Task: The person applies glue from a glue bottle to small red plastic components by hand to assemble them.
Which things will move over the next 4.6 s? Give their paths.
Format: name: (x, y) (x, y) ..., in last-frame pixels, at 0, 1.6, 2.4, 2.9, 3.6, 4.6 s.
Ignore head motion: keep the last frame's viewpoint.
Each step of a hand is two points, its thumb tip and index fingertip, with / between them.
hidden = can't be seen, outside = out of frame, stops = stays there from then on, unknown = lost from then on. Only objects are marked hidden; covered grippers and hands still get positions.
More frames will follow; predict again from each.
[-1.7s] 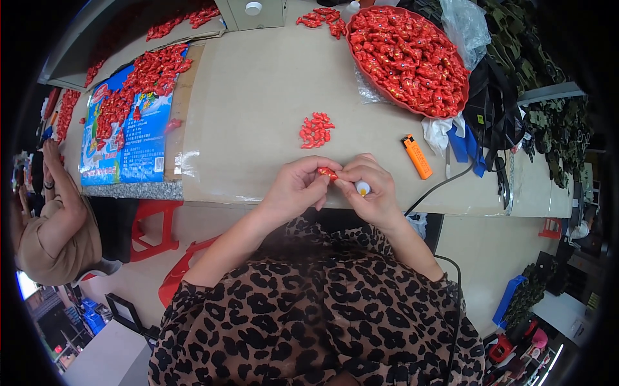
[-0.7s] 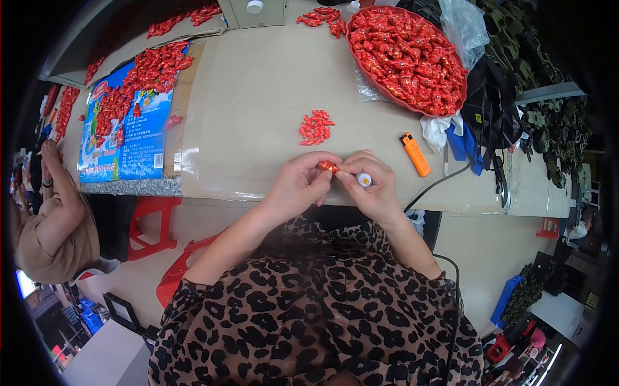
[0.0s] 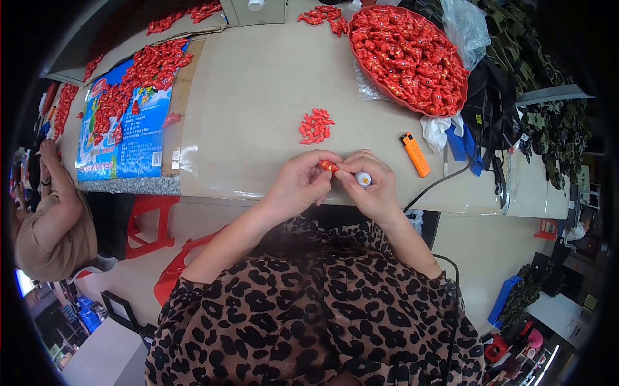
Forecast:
white glue bottle with yellow nozzle: (364, 179) (370, 180) (367, 176) (372, 173) (367, 166) (364, 167)
left hand: (332, 174)/(342, 164) (327, 159)/(334, 160) (331, 172)/(339, 157) (327, 160)/(337, 160) (330, 162)/(338, 156) (331, 174)/(336, 164)

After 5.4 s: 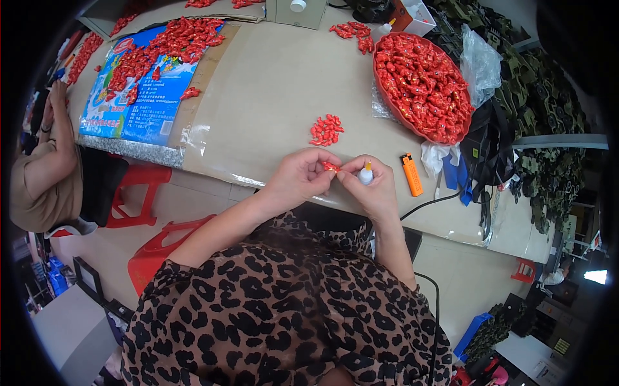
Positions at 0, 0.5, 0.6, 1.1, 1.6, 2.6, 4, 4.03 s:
white glue bottle with yellow nozzle: (366, 176) (367, 172) (367, 172) (364, 173) (368, 179) (393, 175) (378, 165) (378, 165)
red plastic toy figure body: (330, 167) (330, 163) (330, 164) (330, 167) (337, 167) (381, 141) stops
left hand: (334, 176)/(340, 167) (334, 171)/(341, 166) (333, 172)/(341, 167) (332, 175)/(339, 170) (329, 159)/(343, 167) (374, 151)/(380, 140) (279, 90)/(292, 95) (282, 102)/(294, 105)
right hand: (342, 176)/(346, 175) (343, 171)/(344, 172) (342, 172)/(344, 172) (340, 173)/(342, 174) (345, 172)/(344, 168) (390, 174)/(401, 163) (390, 166)/(390, 147) (390, 167)/(390, 148)

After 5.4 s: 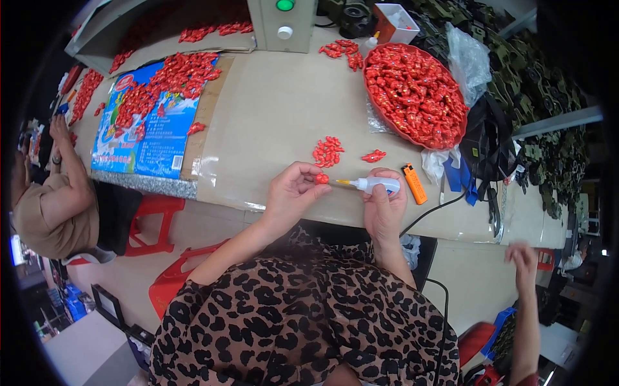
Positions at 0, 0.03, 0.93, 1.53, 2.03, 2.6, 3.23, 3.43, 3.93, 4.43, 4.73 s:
white glue bottle with yellow nozzle: (377, 184) (377, 185) (369, 180) (368, 178) (368, 178) (368, 178) (378, 179) (382, 178) (383, 197) (378, 193) (377, 193)
red plastic toy figure body: (321, 179) (321, 179) (310, 179) (310, 179) (310, 179) (310, 180) (299, 164) (298, 161) (303, 156) (306, 152) (308, 138)

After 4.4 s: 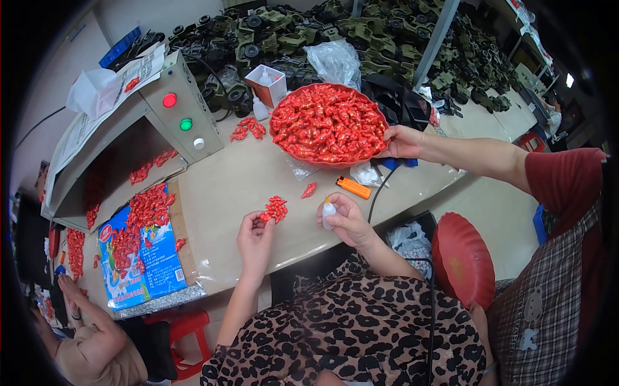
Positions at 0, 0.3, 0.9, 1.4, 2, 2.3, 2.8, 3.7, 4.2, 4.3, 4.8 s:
white glue bottle with yellow nozzle: (329, 213) (328, 214) (320, 218) (323, 195) (320, 179) (322, 202) (324, 204) (317, 213) stops
red plastic toy figure body: (265, 218) (261, 207) (255, 201) (255, 195) (268, 211) (274, 222) (280, 229) stops
left hand: (272, 222)/(264, 215) (268, 214)/(260, 204) (262, 204)/(255, 194) (260, 196)/(259, 189) (274, 217)/(267, 205) (283, 227)/(274, 216) (289, 234)/(277, 225) stops
right hand: (332, 220)/(329, 205) (328, 222)/(328, 207) (319, 228)/(319, 213) (324, 202)/(326, 185) (325, 173)/(319, 168) (329, 193)/(318, 189) (330, 200)/(325, 194) (317, 216)/(318, 207) (315, 217)/(317, 208) unknown

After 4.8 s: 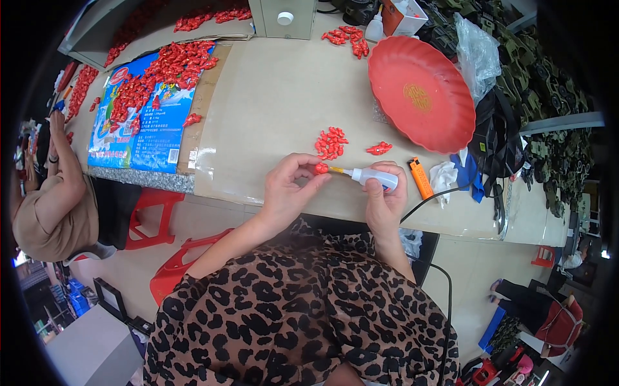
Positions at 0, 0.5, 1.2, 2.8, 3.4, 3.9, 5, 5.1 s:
red plastic toy figure body: (320, 168) (319, 168) (323, 174) (316, 180) (319, 179) (320, 177) (318, 168) (318, 168)
left hand: (326, 179)/(319, 162) (326, 178)/(318, 161) (312, 162)/(324, 169) (311, 162)/(325, 174) (311, 163)/(324, 171) (312, 165)/(325, 170) (316, 171)/(321, 156) (317, 171)/(322, 156)
right hand: (371, 180)/(377, 170) (372, 181)/(378, 170) (393, 176)/(390, 164) (365, 190)/(375, 178) (368, 190)/(376, 179) (373, 186)/(380, 175) (375, 181)/(379, 172) (375, 180)/(379, 171)

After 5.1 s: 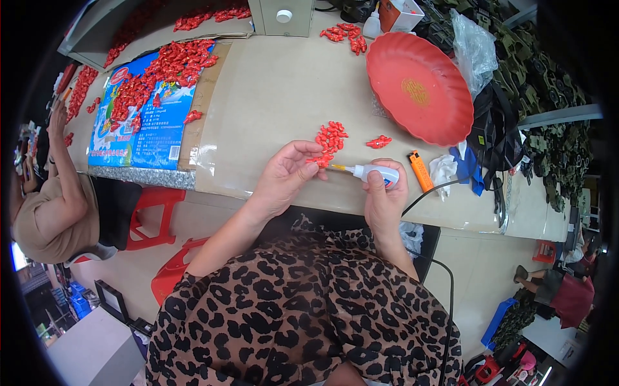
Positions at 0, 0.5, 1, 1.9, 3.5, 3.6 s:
white glue bottle with yellow nozzle: (374, 174) (374, 174) (373, 176) (378, 161) (385, 173) (385, 173)
left hand: (317, 165)/(322, 150) (317, 166)/(321, 149) (319, 168)/(322, 150) (294, 151)/(306, 153) (307, 167)/(312, 159) (307, 169)/(312, 159)
right hand: (375, 173)/(379, 164) (374, 173)/(379, 166) (369, 177)/(378, 168) (363, 168)/(379, 149) (363, 166)/(362, 162) unknown

